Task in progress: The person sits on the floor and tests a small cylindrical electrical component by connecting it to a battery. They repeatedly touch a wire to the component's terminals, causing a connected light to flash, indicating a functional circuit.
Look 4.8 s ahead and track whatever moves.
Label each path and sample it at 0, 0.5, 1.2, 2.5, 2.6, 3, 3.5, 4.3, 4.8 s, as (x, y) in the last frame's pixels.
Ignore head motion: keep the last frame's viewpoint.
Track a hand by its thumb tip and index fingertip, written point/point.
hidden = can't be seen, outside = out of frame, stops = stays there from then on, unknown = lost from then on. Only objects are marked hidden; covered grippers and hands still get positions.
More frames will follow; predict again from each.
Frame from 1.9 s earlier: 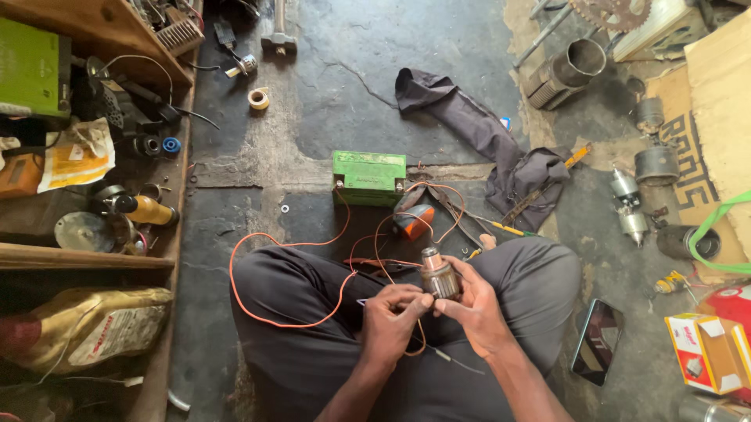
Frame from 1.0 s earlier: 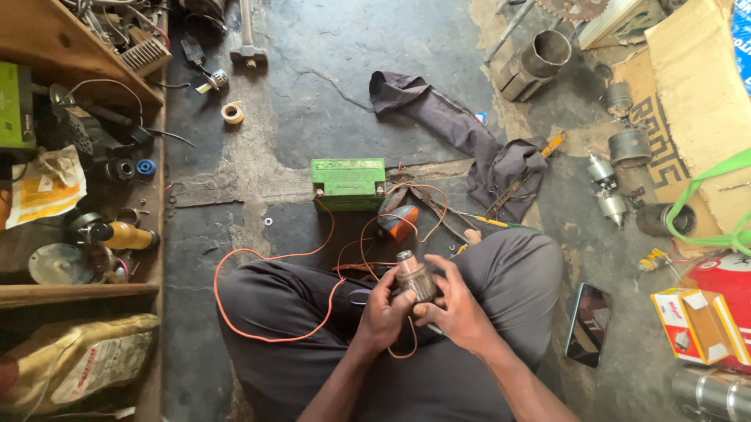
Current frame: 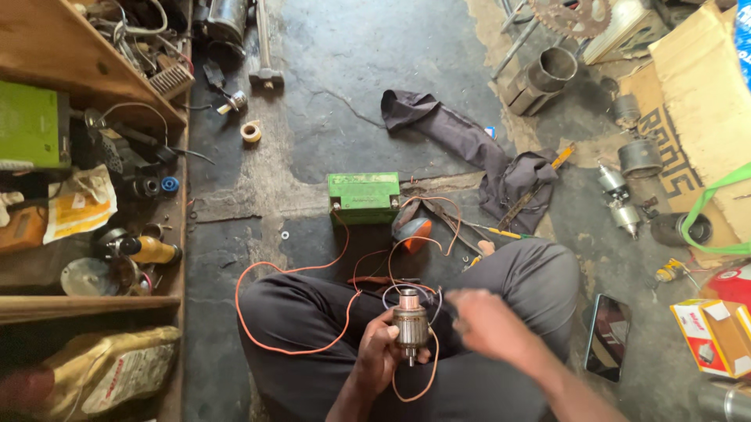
cylindrical motor armature: (410, 325) (415, 323) (412, 320) (414, 321) (414, 322) (414, 320) (418, 323) (403, 305) (400, 305)
purple wire with metal probe: (412, 286) (474, 220) (475, 208) (476, 207) (476, 207) (474, 206) (476, 207) (473, 232) (458, 248)
orange test wire: (412, 399) (406, 395) (405, 394) (407, 394) (407, 394) (407, 394) (406, 394) (407, 385) (406, 384)
left hand: (394, 327)/(418, 312) (402, 327)/(421, 316) (399, 325)/(420, 312) (401, 324)/(421, 312) (402, 325)/(422, 311) (400, 324)/(423, 304) (404, 330)/(412, 287) (389, 310)/(391, 277) (388, 309)/(391, 274)
right hand: (458, 322)/(447, 298) (465, 268)/(464, 263) (463, 272)/(463, 269) (463, 278)/(462, 271) (457, 278)/(456, 275) (454, 277)/(456, 274) (456, 281)/(456, 278) (451, 319)/(452, 316) (440, 329)/(439, 326)

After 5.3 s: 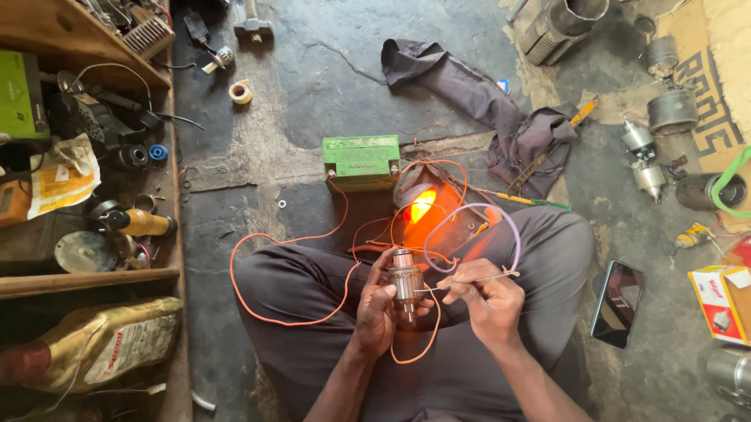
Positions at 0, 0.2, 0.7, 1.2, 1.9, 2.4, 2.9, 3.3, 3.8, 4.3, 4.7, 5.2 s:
cylindrical motor armature: (406, 282) (405, 283) (412, 287) (417, 292) (405, 312) (416, 309) (419, 291) (417, 290) (416, 319) (417, 326) (424, 301) (418, 294)
purple wire with metal probe: (476, 205) (478, 201) (505, 204) (484, 190) (437, 203) (441, 213) (487, 208) (472, 211) (441, 201) (417, 220) (511, 213) (416, 262)
orange test wire: (408, 361) (409, 362) (410, 363) (411, 366) (407, 385) (407, 382) (413, 374) (412, 375) (407, 392) (402, 398) (411, 381) (412, 379)
left hand: (393, 288)/(395, 250) (391, 288)/(395, 250) (399, 295)/(401, 251) (406, 304)/(410, 256) (379, 310)/(411, 268) (394, 311)/(418, 267) (418, 302)/(407, 257) (416, 304)/(389, 255) (393, 325)/(405, 262) (390, 331)/(409, 265) (416, 315)/(421, 276) (408, 306)/(411, 264)
right hand: (460, 282)/(458, 277) (460, 280)/(461, 277) (480, 271)/(482, 268) (460, 268)/(462, 264) (446, 272)/(444, 269) (449, 272)/(447, 273) (452, 284)/(452, 281) (446, 280)/(451, 278) (446, 267)/(447, 264) (442, 278)/(442, 276) (531, 277)/(522, 264) (438, 298)/(435, 280)

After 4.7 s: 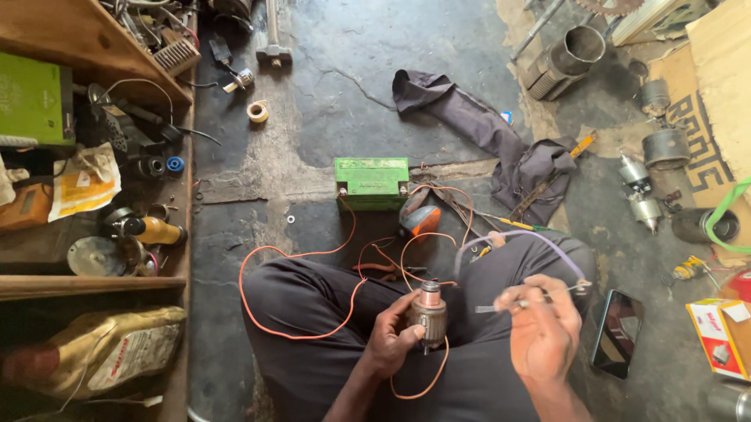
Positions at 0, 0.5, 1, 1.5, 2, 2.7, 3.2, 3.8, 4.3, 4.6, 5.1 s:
cylindrical motor armature: (429, 315) (424, 309) (422, 298) (417, 296) (414, 291) (424, 297) (422, 306) (421, 304) (420, 307) (419, 308) (420, 315)
purple wire with metal probe: (519, 232) (426, 275) (441, 221) (434, 238) (395, 298) (404, 240) (418, 230) stops
orange test wire: (414, 396) (415, 394) (415, 387) (416, 383) (415, 381) (414, 385) (388, 372) (390, 359) (389, 298) stops
left hand: (421, 329)/(427, 290) (413, 319)/(418, 279) (414, 314)/(410, 275) (416, 313)/(410, 274) (422, 313)/(407, 271) (419, 318)/(415, 276) (399, 308)/(400, 311) (403, 303)/(402, 300) (406, 302)/(402, 294) (409, 301)/(404, 289) (404, 303)/(408, 284)
right hand: (536, 296)/(528, 283) (443, 313)/(441, 295) (447, 294)/(439, 284) (436, 309)/(431, 293) (441, 309)/(450, 312) (423, 310)/(415, 299) (417, 327)/(411, 299) (416, 325)/(410, 297) (412, 328)/(407, 302) (411, 327)/(408, 302) (412, 337)/(405, 313)

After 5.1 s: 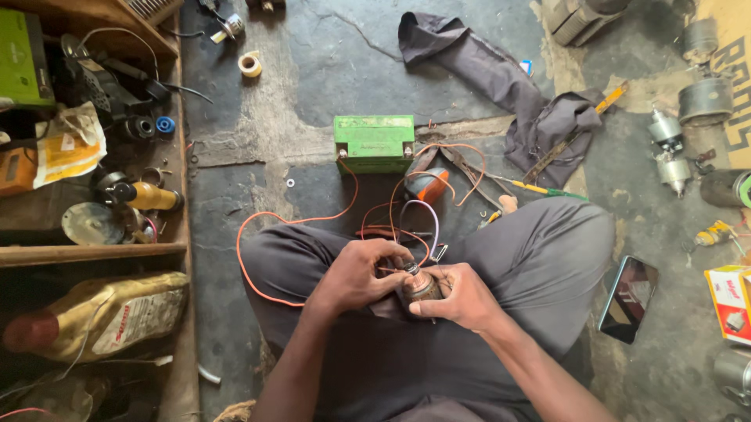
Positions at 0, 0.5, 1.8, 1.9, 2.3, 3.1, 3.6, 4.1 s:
cylindrical motor armature: (422, 288) (431, 279) (432, 274) (432, 274) (435, 273) (430, 275) (434, 275) (433, 270)
orange test wire: (391, 271) (400, 325) (415, 344) (412, 347) (406, 353) (416, 370) (443, 368) (441, 362)
left hand: (406, 277)/(410, 257) (406, 275)/(405, 276) (419, 285)/(415, 276) (419, 285)/(416, 273) (407, 301)/(425, 279) (403, 290)/(416, 276) (413, 289)/(417, 275) (416, 285)/(416, 269)
right hand: (414, 310)/(408, 285) (426, 297)/(419, 274) (424, 295)/(432, 254) (423, 294)/(431, 254) (421, 294)/(435, 256) (420, 296)/(427, 261) (425, 290)/(432, 259) (421, 285)/(436, 253)

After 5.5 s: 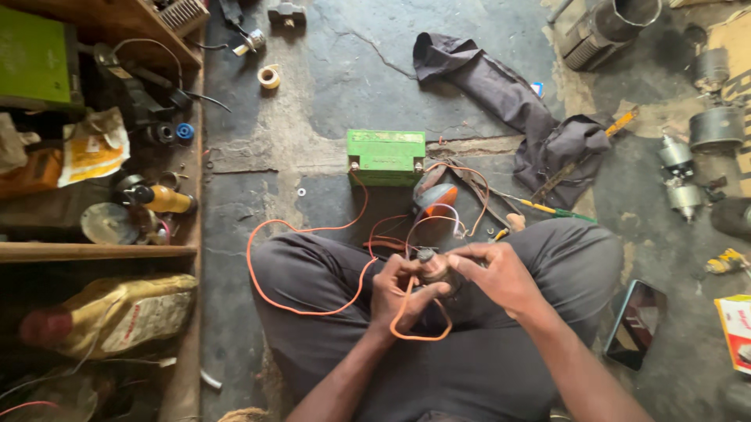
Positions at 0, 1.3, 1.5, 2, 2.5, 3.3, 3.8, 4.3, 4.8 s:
cylindrical motor armature: (434, 271) (453, 211) (444, 220) (418, 222) (411, 224) (395, 221) (390, 220) (376, 220) (384, 222)
purple wire with metal probe: (434, 217) (394, 238) (404, 222) (429, 185) (414, 177) (424, 171) (426, 170) (412, 196) (428, 174)
orange test wire: (417, 338) (363, 316) (370, 313) (374, 309) (379, 310) (381, 270) (395, 269) (386, 268) (394, 271)
left hand: (445, 287)/(424, 271) (418, 253)/(407, 222) (430, 259)/(414, 197) (426, 237)/(414, 197) (425, 240)/(397, 190) (422, 236)/(417, 230) (415, 229)/(413, 227) (396, 224)/(399, 224) (406, 226)/(405, 227)
right hand: (453, 262)/(446, 257) (469, 220)/(452, 223) (455, 233)/(445, 235) (446, 228)/(443, 232) (428, 253)/(423, 246) (443, 241)/(448, 228) (454, 240)/(467, 233) (430, 227)/(441, 221) (448, 227)/(451, 227)

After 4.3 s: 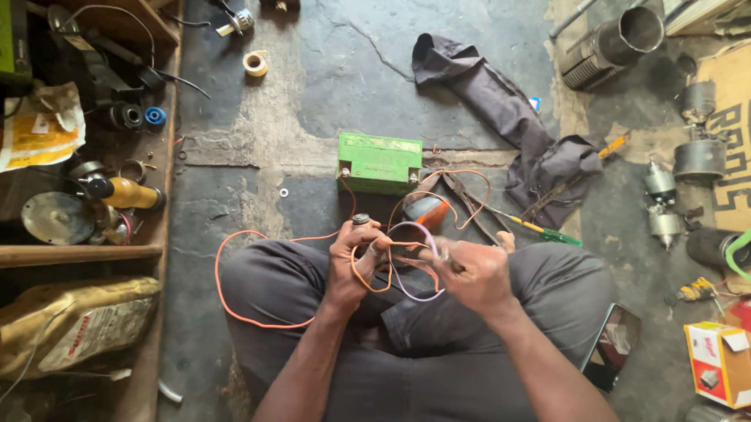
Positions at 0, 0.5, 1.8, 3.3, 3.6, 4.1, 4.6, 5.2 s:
cylindrical motor armature: (363, 236) (370, 237) (384, 238) (401, 251) (404, 254) (410, 257) (415, 280) (414, 279)
purple wire with metal probe: (411, 224) (427, 195) (424, 201) (405, 210) (398, 216) (412, 199) (408, 204) (409, 204)
orange test wire: (370, 288) (378, 291) (376, 295) (386, 300) (387, 303) (410, 313) (396, 313) (399, 315)
left hand: (384, 242)/(386, 241) (394, 244)/(393, 244) (413, 259)/(409, 249) (420, 282)/(420, 268) (424, 284)/(422, 268) (424, 272)/(421, 232) (420, 272)/(429, 242) (416, 263)/(432, 244)
right hand: (422, 251)/(434, 244) (438, 248)/(441, 247) (430, 249)/(429, 245) (430, 277)/(426, 267) (438, 279)/(427, 267) (438, 263)/(433, 256) (428, 254)/(419, 252) (424, 251)/(421, 251)

